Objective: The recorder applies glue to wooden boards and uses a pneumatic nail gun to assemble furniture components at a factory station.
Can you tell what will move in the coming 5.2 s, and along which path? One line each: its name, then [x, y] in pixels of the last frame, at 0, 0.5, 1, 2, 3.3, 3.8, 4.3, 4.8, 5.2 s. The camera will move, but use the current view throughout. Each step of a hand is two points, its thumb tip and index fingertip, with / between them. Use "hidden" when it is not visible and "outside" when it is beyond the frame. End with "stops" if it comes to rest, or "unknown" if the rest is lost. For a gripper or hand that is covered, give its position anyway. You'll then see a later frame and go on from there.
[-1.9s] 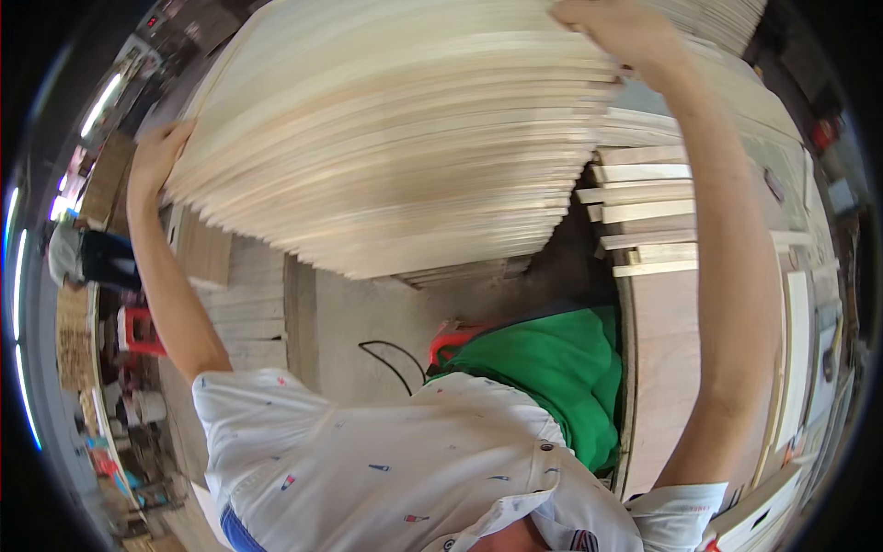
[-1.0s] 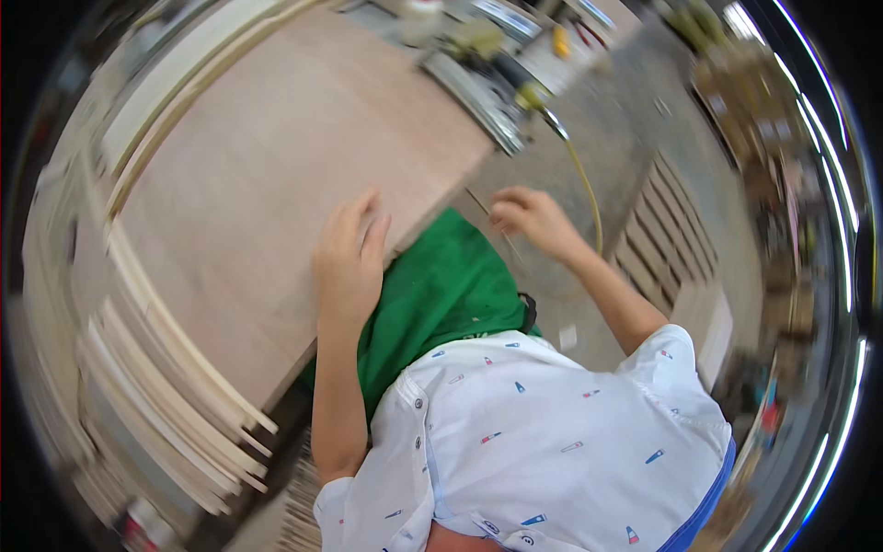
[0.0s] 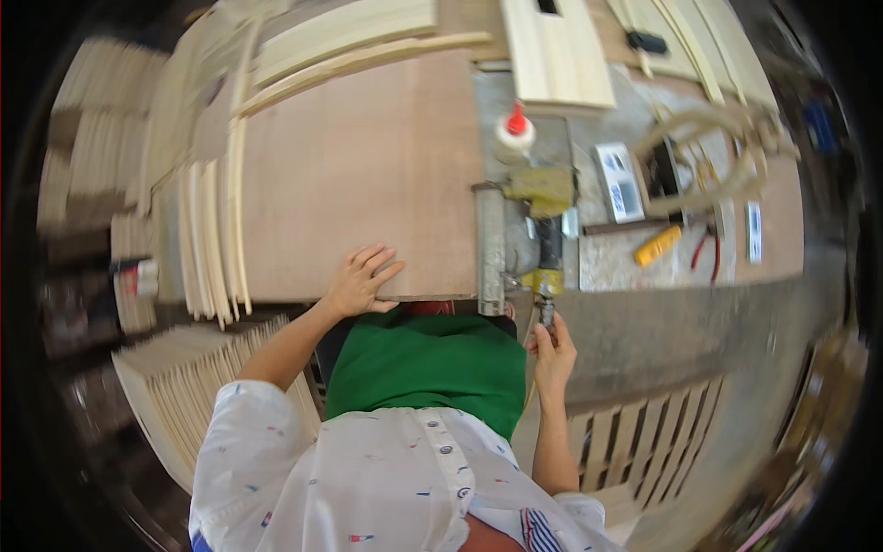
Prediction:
left hand: [394, 303]/[401, 264] [403, 301]/[407, 263] [424, 305]/[419, 279] [393, 475]/[395, 469] [219, 437]/[221, 435] [212, 419]/[216, 418] [193, 395]/[196, 395] [215, 414]/[220, 408] [231, 404]/[240, 397]
right hand: [534, 326]/[542, 311] [557, 321]/[556, 318] [557, 295]/[559, 297] [389, 431]/[397, 426] [275, 432]/[278, 430] [217, 420]/[230, 418] [243, 444]/[247, 444] [252, 437]/[259, 433] [265, 425]/[271, 420]

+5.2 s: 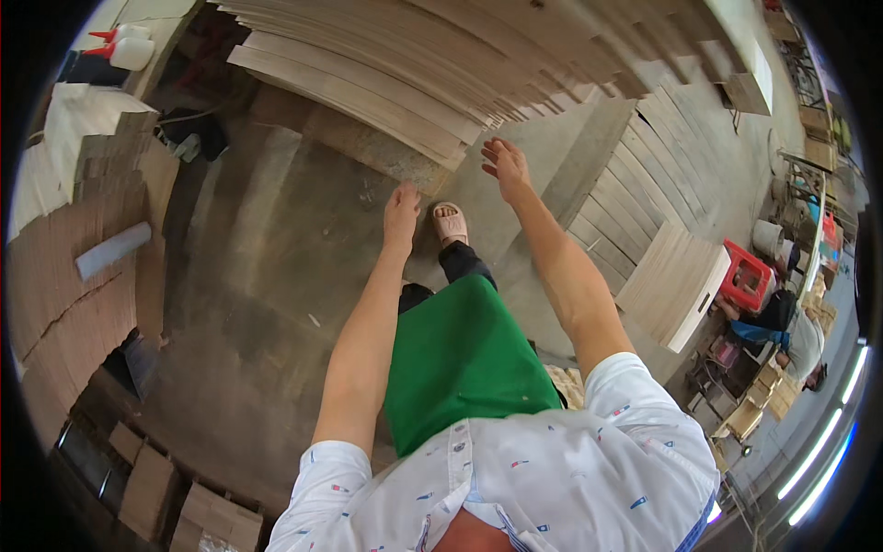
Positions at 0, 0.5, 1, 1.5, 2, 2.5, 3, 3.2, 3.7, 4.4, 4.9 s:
bundle of pale thin wooden slats: [352, 97] [359, 100] [361, 110] [349, 118] [347, 116] [358, 142] [358, 167] [365, 198] [526, 318] [771, 214] [787, 42]
left hand: [413, 183]/[410, 183] [393, 144]/[409, 143] [385, 143]/[401, 142] [352, 162]/[372, 150] [380, 171]/[384, 154] [373, 179]/[375, 166] [357, 189]/[371, 170] [369, 224]/[375, 201] [503, 319]/[487, 291] [709, 192]/[690, 178] [748, 34]/[723, 28]
right hand: [495, 140]/[489, 138] [463, 139]/[455, 134] [445, 150]/[446, 141] [444, 120]/[427, 127] [453, 162]/[440, 162] [439, 172]/[430, 175] [424, 187]/[417, 186] [444, 226]/[433, 221] [534, 376]/[520, 362] [701, 255]/[682, 244] [756, 113]/[739, 107]

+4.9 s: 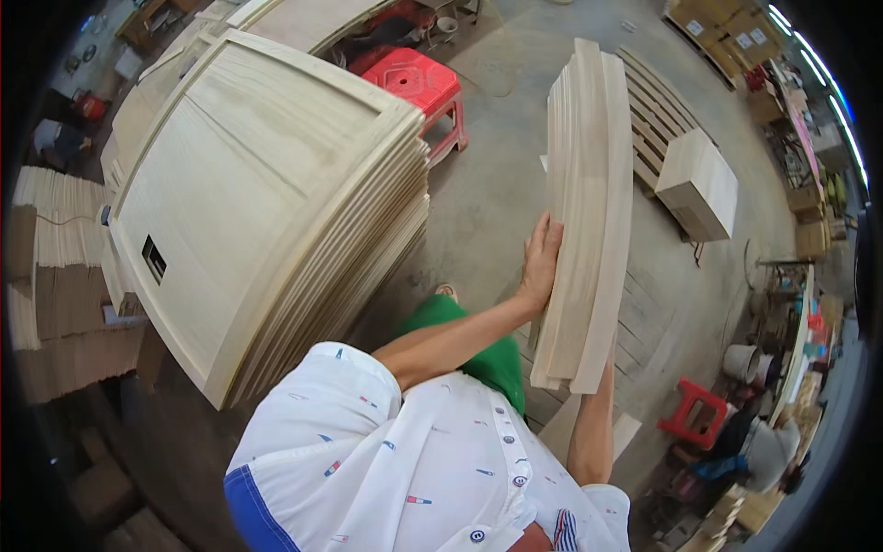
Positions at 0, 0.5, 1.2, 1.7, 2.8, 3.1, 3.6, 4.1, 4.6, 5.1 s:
bundle of pale thin wooden slats: [586, 221] [572, 66] outside outside outside outside [198, 43] [205, 68] stops
left hand: [553, 225]/[551, 215] [548, 68]/[542, 71] outside outside outside outside [181, 42]/[186, 50] [190, 69]/[174, 88] [187, 69]/[179, 76] [186, 77]/[176, 97]
right hand: [586, 307]/[568, 304] [601, 117]/[587, 125] outside/[508, 2] outside outside outside [208, 47]/[204, 57] [222, 21]/[226, 23] [201, 51]/[215, 52] [211, 58]/[222, 52]

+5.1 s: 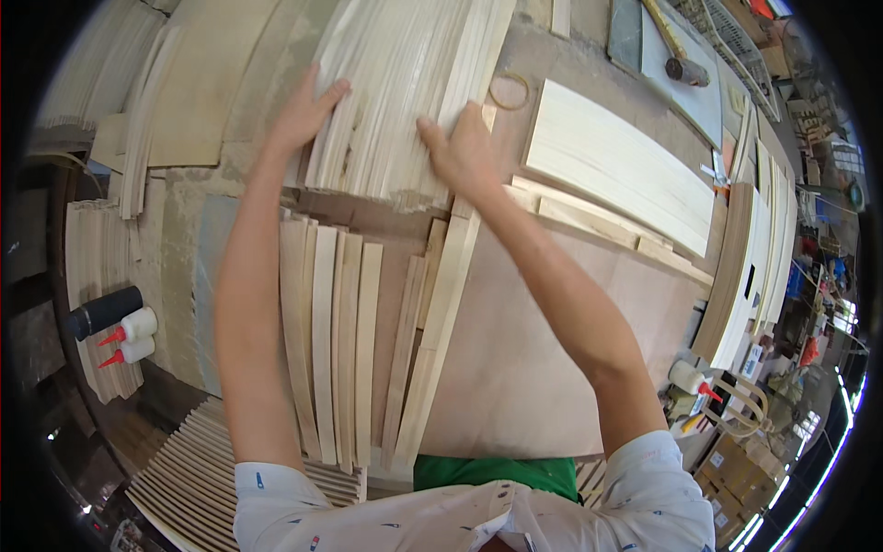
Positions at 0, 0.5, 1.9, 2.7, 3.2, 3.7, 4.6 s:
bundle of pale thin wooden slats: [407, 90] [426, 78] hidden hidden hidden hidden hidden
dark flask with blue lid: [106, 312] [106, 312] [106, 312] [106, 312] [106, 312] [106, 312] [123, 299]
left hand: [347, 79]/[313, 67] [338, 113]/[308, 96] [568, 432]/[565, 424] [371, 541]/[368, 536] [338, 532]/[338, 527] [182, 467]/[183, 468] [135, 359]/[138, 352]
right hand: [423, 126]/[459, 122] [530, 308]/[535, 272] [590, 423]/[602, 407] [456, 499]/[462, 494] [385, 498]/[389, 497] [254, 478]/[262, 474] [110, 312]/[94, 274]

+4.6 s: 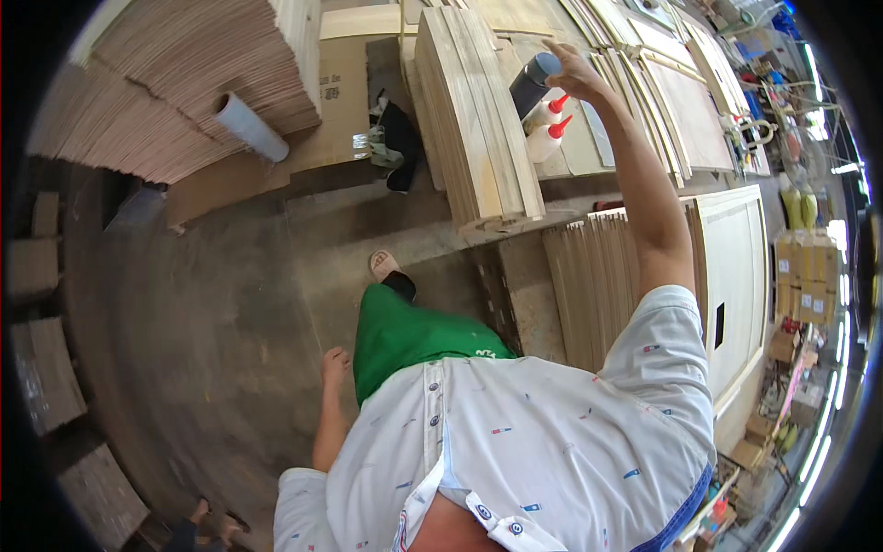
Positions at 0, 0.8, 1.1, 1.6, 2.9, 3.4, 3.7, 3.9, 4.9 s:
stack of yellowish wooden slats: [476, 117] [476, 117] [476, 117] [476, 117] [476, 117] [476, 117] [476, 117] [476, 117] [441, 154]
dark flask with blue lid: [533, 86] [550, 92] [543, 93] [549, 93] [553, 97] [541, 93] [538, 88] [534, 86] [521, 95]
left hand: [346, 350]/[343, 343] [411, 119]/[412, 106] [453, 125]/[451, 101] [543, 113]/[533, 60] [546, 114]/[543, 74] [541, 106]/[534, 44] [540, 93]/[525, 44] [540, 99]/[528, 47] [432, 215]/[443, 214]
right hand: [548, 78]/[544, 41] [545, 82]/[561, 62] [562, 100]/[545, 68] [548, 103]/[556, 75] [550, 92]/[556, 67] [557, 94]/[559, 71] [539, 79]/[547, 68] [541, 81]/[549, 70] [511, 189]/[488, 192]

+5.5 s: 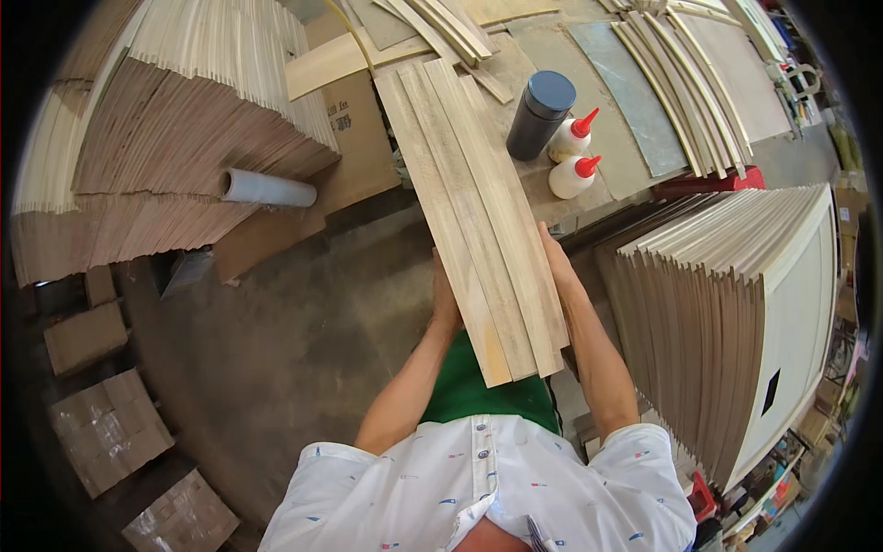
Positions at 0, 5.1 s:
stack of yellowish wooden slats: [472, 221] [805, 109]
left hand: [452, 253]/[462, 247] [815, 127]/[800, 116]
right hand: [539, 222]/[521, 219] [823, 116]/[813, 113]

